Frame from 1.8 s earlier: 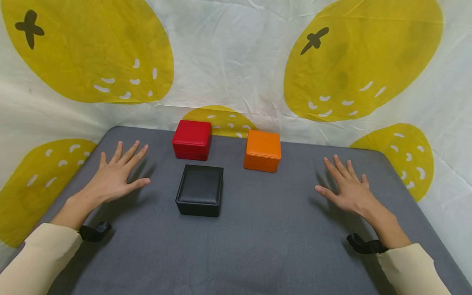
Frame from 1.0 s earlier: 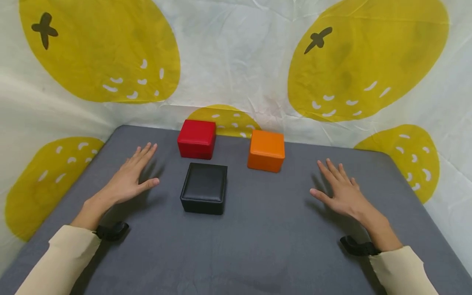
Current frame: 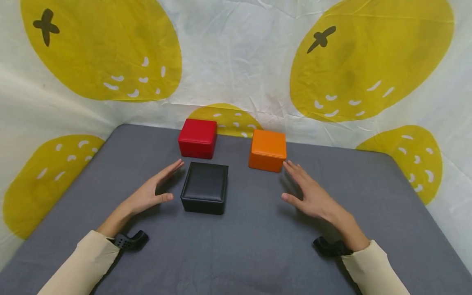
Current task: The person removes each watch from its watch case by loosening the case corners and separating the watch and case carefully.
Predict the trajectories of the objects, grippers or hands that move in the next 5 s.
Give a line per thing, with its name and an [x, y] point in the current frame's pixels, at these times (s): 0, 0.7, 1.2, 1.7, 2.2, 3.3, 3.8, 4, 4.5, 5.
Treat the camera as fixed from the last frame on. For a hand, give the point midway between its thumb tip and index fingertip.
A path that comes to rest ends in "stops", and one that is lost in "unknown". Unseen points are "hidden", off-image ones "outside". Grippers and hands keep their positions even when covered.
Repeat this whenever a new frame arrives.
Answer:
left hand: [181, 179] [188, 184] [192, 187] [194, 188] [194, 187] [196, 189] [198, 191] stops
right hand: [289, 180] [269, 185] [250, 189] [232, 190] [218, 194] [218, 193] [220, 188] [220, 186] [220, 178] [222, 171]

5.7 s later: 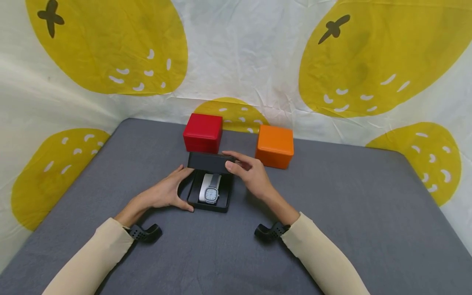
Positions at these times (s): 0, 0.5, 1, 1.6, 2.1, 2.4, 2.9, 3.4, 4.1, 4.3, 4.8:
black watch case: [210, 180] [211, 179] [211, 179] [208, 177] [210, 177] [212, 174] stops
right hand: [230, 159] [231, 153] [229, 152] [229, 159] [232, 157] [234, 150] [236, 142] [235, 143] [234, 147] [234, 149] [239, 158]

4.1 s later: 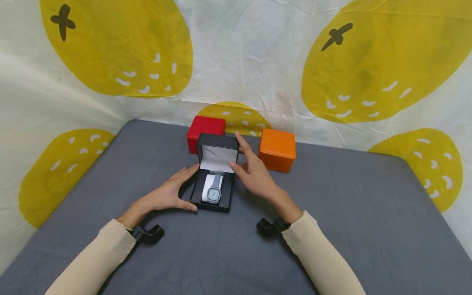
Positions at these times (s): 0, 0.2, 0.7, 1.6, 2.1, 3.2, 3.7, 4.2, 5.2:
left hand: [201, 187] [202, 187] [203, 188] [209, 183] [213, 186] [216, 189] [216, 188] [216, 186] [213, 182]
right hand: [238, 149] [237, 151] [242, 160] [239, 187] [236, 194] [235, 196] [235, 197] [235, 197] [229, 199]

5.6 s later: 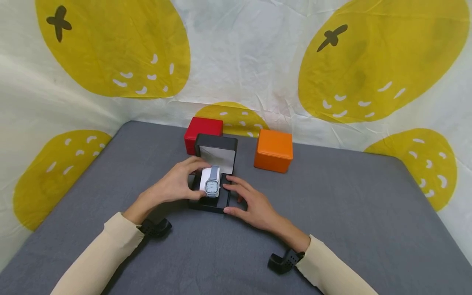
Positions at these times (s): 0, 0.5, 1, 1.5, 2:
grey-blue wristwatch: [212, 185] [224, 184] [238, 183] [251, 187] [258, 191]
white watch cushion: [206, 179] [218, 178] [231, 177] [244, 181] [251, 184]
left hand: [213, 180] [225, 180] [237, 178] [250, 182] [256, 185]
right hand: [228, 198] [231, 199] [235, 197] [255, 198] [274, 190]

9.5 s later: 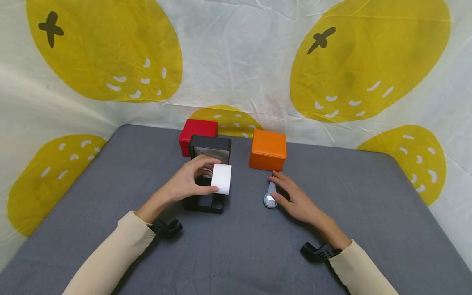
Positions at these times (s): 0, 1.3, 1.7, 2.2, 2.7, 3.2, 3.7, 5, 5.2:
white watch cushion: [221, 179] [215, 179] [212, 180] [208, 185] [206, 186] [206, 187] [206, 188] stops
left hand: [223, 177] [217, 177] [214, 178] [209, 183] [208, 185] [207, 185] [208, 186] [209, 190] [209, 190]
right hand: [276, 188] [283, 190] [282, 203] [283, 198] [272, 192] [239, 194] [228, 196] stops

